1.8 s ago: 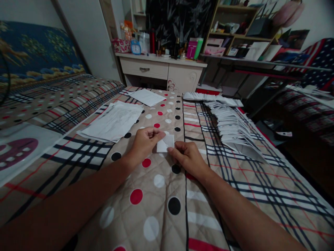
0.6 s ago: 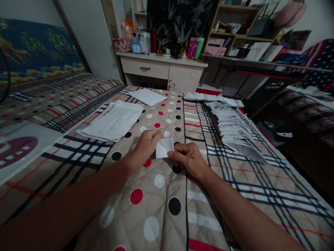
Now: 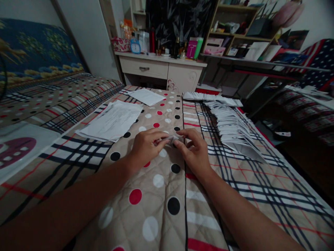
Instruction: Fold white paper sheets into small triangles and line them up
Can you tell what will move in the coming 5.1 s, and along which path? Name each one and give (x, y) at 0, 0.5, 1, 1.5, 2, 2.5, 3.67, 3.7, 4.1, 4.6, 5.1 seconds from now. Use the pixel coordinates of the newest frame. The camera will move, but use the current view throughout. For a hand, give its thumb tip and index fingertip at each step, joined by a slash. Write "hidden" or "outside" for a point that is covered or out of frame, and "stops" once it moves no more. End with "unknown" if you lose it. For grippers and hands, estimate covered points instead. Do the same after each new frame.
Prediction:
left hand: (169, 139)/(170, 138) (172, 140)/(174, 139) (172, 139)/(172, 137) (170, 137)/(171, 138) (162, 134)/(163, 135) (174, 147)/(174, 134) (167, 145)/(169, 142) (167, 145)/(169, 143) (170, 143)/(168, 138) (171, 145)/(170, 139) (169, 140)/(171, 140)
right hand: (176, 141)/(177, 135) (177, 140)/(174, 142) (177, 141)/(173, 141) (178, 140)/(175, 140) (189, 134)/(186, 134) (190, 136)/(186, 136) (174, 148)/(171, 144) (173, 148)/(171, 144) (175, 143)/(178, 146) (174, 144)/(179, 140) (176, 142)/(175, 144)

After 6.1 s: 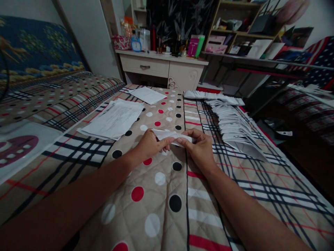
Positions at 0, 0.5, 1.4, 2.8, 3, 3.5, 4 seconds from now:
small folded white paper: (173, 137) (177, 135) (175, 136) (222, 166) (263, 172) (254, 154) (249, 151)
left hand: (175, 138)/(169, 148) (178, 135)/(175, 143) (169, 139)/(173, 130) (171, 137)/(169, 134) (170, 137)/(169, 136) stops
right hand: (176, 138)/(182, 137) (181, 133)/(183, 145) (180, 136)/(180, 136) (219, 147)/(216, 144) (252, 153)/(250, 151) (250, 146)/(249, 145) (244, 152)/(247, 145)

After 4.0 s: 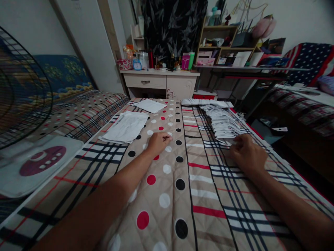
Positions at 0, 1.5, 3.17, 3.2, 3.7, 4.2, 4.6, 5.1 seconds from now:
white paper sheet: (126, 126) (148, 126) (172, 131) (173, 132) (169, 143) (169, 144) (172, 141) (176, 132)
left hand: (171, 138)/(172, 139) (164, 140)/(165, 140) (165, 138)/(156, 122) (165, 137)/(155, 122) (166, 138)/(167, 128) (169, 141)/(167, 131) (165, 136)/(167, 133) (167, 141)/(171, 138)
right hand: (233, 144)/(235, 139) (177, 145)/(172, 132) (185, 134)/(187, 129) (185, 134)/(187, 129) (182, 138)/(180, 133) (182, 141)/(180, 135) (186, 136)/(186, 133) (192, 128)/(191, 129)

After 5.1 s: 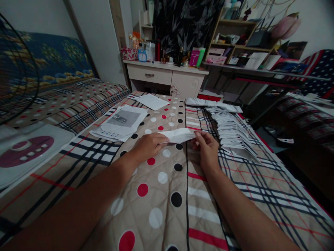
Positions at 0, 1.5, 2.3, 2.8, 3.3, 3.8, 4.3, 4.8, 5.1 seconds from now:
white paper sheet: (177, 135) (181, 137) (178, 139) (173, 141) (169, 140) (170, 139) (169, 139) (167, 137) (167, 138)
left hand: (166, 143)/(171, 140) (168, 139)/(167, 129) (160, 133)/(162, 134) (155, 133)/(159, 134) (156, 140)/(163, 142) (165, 143)/(164, 142) (166, 143)/(158, 122) (163, 138)/(161, 134) (161, 136)/(160, 132)
right hand: (196, 133)/(195, 133) (195, 134)/(197, 135) (193, 137)/(193, 138) (182, 146)/(182, 139) (173, 153)/(168, 152) (177, 149)/(178, 146) (177, 148)/(183, 133) (172, 153)/(167, 154) (172, 151)/(167, 144)

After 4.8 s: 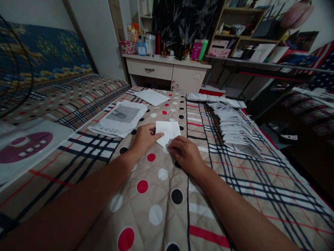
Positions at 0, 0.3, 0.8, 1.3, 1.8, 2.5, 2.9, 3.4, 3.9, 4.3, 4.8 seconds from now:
left hand: (164, 134)/(162, 130) (161, 132)/(160, 128) (167, 138)/(167, 138) (165, 140)/(164, 129) (164, 138)/(158, 127) (153, 129)/(154, 127) (165, 140)/(160, 134) (163, 133)/(162, 123) (163, 133)/(162, 120) (165, 137)/(166, 124) (165, 138)/(164, 138)
right hand: (172, 149)/(168, 150) (173, 148)/(168, 140) (173, 146)/(175, 137) (175, 144)/(179, 131) (171, 148)/(165, 147) (170, 148)/(165, 145) (172, 146)/(171, 137) (178, 138)/(180, 131) (175, 134)/(181, 122) (180, 137)/(180, 129) (176, 136)/(175, 137)

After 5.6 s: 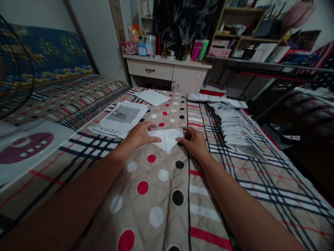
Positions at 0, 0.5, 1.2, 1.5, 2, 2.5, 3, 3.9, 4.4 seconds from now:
white paper sheet: (167, 138) (167, 137) (173, 127) (173, 129) (170, 139) (169, 136) (168, 135) (171, 135) (171, 135)
left hand: (160, 141)/(157, 127) (158, 140)/(154, 133) (161, 126)/(157, 127) (160, 127)/(158, 129) (156, 139)/(164, 141) (160, 135)/(160, 136) (154, 133)/(154, 132) (165, 138)/(168, 136) (157, 135)/(167, 135)
right hand: (177, 138)/(181, 131) (180, 135)/(182, 136) (183, 133)/(186, 121) (185, 133)/(182, 127) (185, 143)/(179, 141) (181, 136)/(181, 138) (185, 137)/(185, 138) (174, 142)/(173, 137) (177, 134)/(177, 131)

